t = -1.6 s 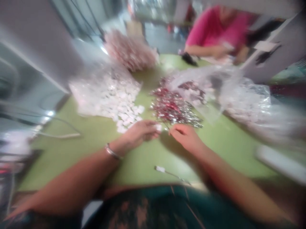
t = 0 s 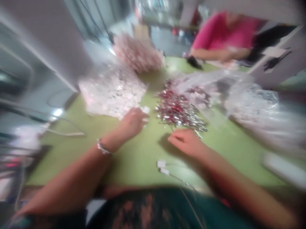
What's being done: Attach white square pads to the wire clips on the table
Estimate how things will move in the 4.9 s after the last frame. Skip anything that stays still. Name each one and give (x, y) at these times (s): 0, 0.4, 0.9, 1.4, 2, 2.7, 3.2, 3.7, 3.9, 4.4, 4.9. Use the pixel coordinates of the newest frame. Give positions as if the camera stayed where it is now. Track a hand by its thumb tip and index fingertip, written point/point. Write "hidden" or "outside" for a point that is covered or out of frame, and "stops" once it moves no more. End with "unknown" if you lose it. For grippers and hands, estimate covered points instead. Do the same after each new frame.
white square pad: hidden hidden (151, 120) (160, 128) (165, 136) (163, 157) stops
metal wire clip: hidden hidden (171, 126) (169, 132) (169, 134) (177, 157) stops
left hand: (146, 120)/(148, 119) (146, 123)/(146, 124) (153, 120)/(153, 119) (161, 127)/(161, 123) (166, 137)/(168, 135) (146, 115)/(147, 114) unknown
right hand: (169, 139)/(172, 145) (169, 116)/(169, 119) (174, 123)/(173, 126) (171, 133)/(172, 141) (170, 137)/(173, 143) (170, 124)/(171, 126) (172, 133)/(172, 136) (170, 136)/(170, 141) (170, 137)/(170, 141) (176, 132)/(176, 137) (173, 132)/(170, 133)

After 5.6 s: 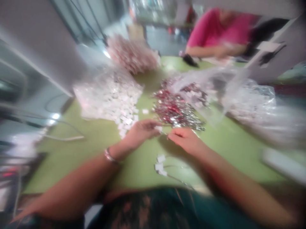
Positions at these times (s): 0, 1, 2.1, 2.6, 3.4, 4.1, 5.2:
white square pad: (158, 129) (161, 156) (162, 152) (162, 152) (162, 152) (162, 152) hidden
metal wire clip: (166, 134) (173, 157) (175, 156) (175, 156) (175, 156) (175, 156) hidden
white square pad: hidden hidden hidden (155, 128) (163, 139) (161, 151) (161, 151)
metal wire clip: hidden (178, 125) (163, 132) (163, 132) (167, 138) (174, 156) (174, 156)
white square pad: hidden hidden hidden hidden hidden (139, 121) (163, 126)
metal wire clip: hidden hidden hidden hidden hidden (174, 126) (171, 137)
left hand: (160, 131)/(161, 126) (168, 148)/(164, 151) (143, 118)/(146, 120) (156, 126)/(157, 124) (164, 137)/(163, 138) (137, 123)/(139, 121) (162, 128)/(161, 127)
right hand: (169, 136)/(169, 143) (183, 126)/(180, 129) (168, 133)/(169, 138) (169, 134)/(168, 138) (168, 140)/(169, 144) (175, 128)/(173, 131) (175, 140)/(173, 142)

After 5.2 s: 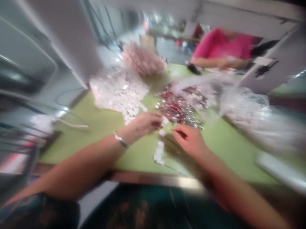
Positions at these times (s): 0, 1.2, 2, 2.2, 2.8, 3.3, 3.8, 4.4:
white square pad: (164, 121) (163, 129) (166, 135) (166, 134) (155, 144) stops
metal wire clip: (171, 132) (170, 133) (170, 135) (170, 136) (165, 145) (170, 147) stops
white square pad: hidden hidden hidden hidden hidden (148, 115) (149, 117) (156, 119)
left hand: (164, 121)/(163, 120) (163, 128)/(164, 125) (166, 136)/(168, 132) (166, 134)/(167, 130) (147, 115)/(146, 114) (146, 117)/(150, 117) (149, 117)/(152, 116) (158, 119)/(158, 118)
right hand: (175, 132)/(172, 134) (174, 134)/(172, 139) (172, 136)/(173, 142) (171, 136)/(172, 142) (165, 142)/(163, 143) (170, 116)/(169, 117) (169, 117)/(169, 117) (170, 123)/(169, 124)

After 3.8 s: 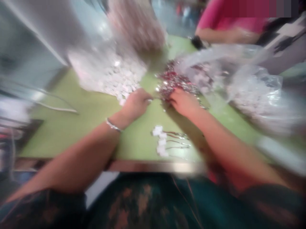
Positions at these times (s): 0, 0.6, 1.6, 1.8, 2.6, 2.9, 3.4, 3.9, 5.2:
white square pad: (150, 101) (159, 102) (167, 113) (161, 123) (161, 123) (161, 123) (161, 123) (161, 123) hidden
metal wire clip: hidden (170, 106) (171, 117) (170, 123) (174, 129) (174, 129) hidden hidden hidden
white square pad: hidden hidden hidden hidden (143, 102) (151, 101) (159, 106) (161, 106) (165, 113)
metal wire clip: hidden hidden hidden hidden (163, 101) (169, 99) (167, 115) (169, 117) (170, 116)
left hand: (149, 100)/(153, 100) (162, 103)/(161, 101) (168, 114)/(168, 114) (161, 109)/(161, 111) (143, 103)/(146, 102) (153, 98)/(153, 95) (160, 104)/(161, 103) (162, 107)/(164, 103) (167, 114)/(165, 113)
right hand: (172, 101)/(171, 101) (175, 107)/(173, 109) (173, 118)/(173, 122) (170, 125)/(170, 128) (171, 98)/(171, 101) (174, 94)/(173, 98) (169, 117)/(176, 129) (170, 117)/(172, 127) (171, 118)/(176, 126)

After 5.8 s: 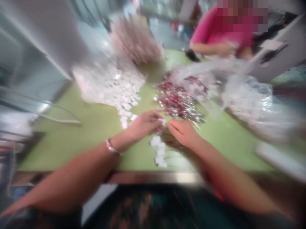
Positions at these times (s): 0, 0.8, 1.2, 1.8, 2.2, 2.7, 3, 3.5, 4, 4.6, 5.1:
white square pad: (163, 122) (162, 135) (165, 139) stops
metal wire clip: (167, 125) (174, 141) (177, 145) (177, 145) (177, 145) (177, 145) hidden hidden hidden hidden hidden
white square pad: hidden hidden hidden hidden (138, 107) (149, 115) (155, 118) (160, 120) stops
metal wire clip: hidden hidden (157, 111) (166, 122) (168, 121) (167, 124) stops
left hand: (163, 121)/(162, 122) (168, 134)/(167, 136) (139, 114)/(141, 112) (143, 115)/(145, 116) (141, 110)/(142, 109) (150, 117)/(151, 115) (157, 114)/(154, 116) (160, 117)/(163, 114) (163, 122)/(162, 123) (164, 122)/(162, 124) (162, 122)/(161, 122)
right hand: (167, 126)/(173, 134) (170, 115)/(169, 118) (161, 111)/(161, 113) (171, 125)/(172, 131) (172, 124)/(173, 130) (169, 128)/(174, 136) (166, 129)/(169, 138) (167, 128)/(169, 136) (167, 129)/(173, 138) (167, 129)/(174, 138) (168, 127)/(171, 134)

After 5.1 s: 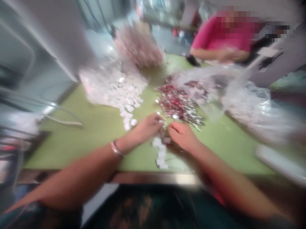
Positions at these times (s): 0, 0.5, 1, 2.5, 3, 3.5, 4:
white square pad: (163, 123) (166, 126) (161, 135) hidden hidden hidden hidden
white square pad: hidden hidden (155, 123) (162, 123) (164, 125) (167, 139) (167, 138)
metal wire clip: hidden hidden (167, 115) (169, 126) (169, 128) (178, 141) (179, 141)
left hand: (164, 123)/(163, 124) (164, 120)/(162, 122) (154, 125)/(157, 123) (165, 125)/(167, 120) (165, 126)/(165, 124) (171, 134)/(170, 136) (133, 121)/(134, 120)
right hand: (170, 128)/(173, 135) (171, 130)/(172, 136) (171, 119)/(169, 120) (172, 128)/(173, 133) (168, 129)/(172, 135) (180, 112)/(178, 114) (181, 111)/(178, 111)

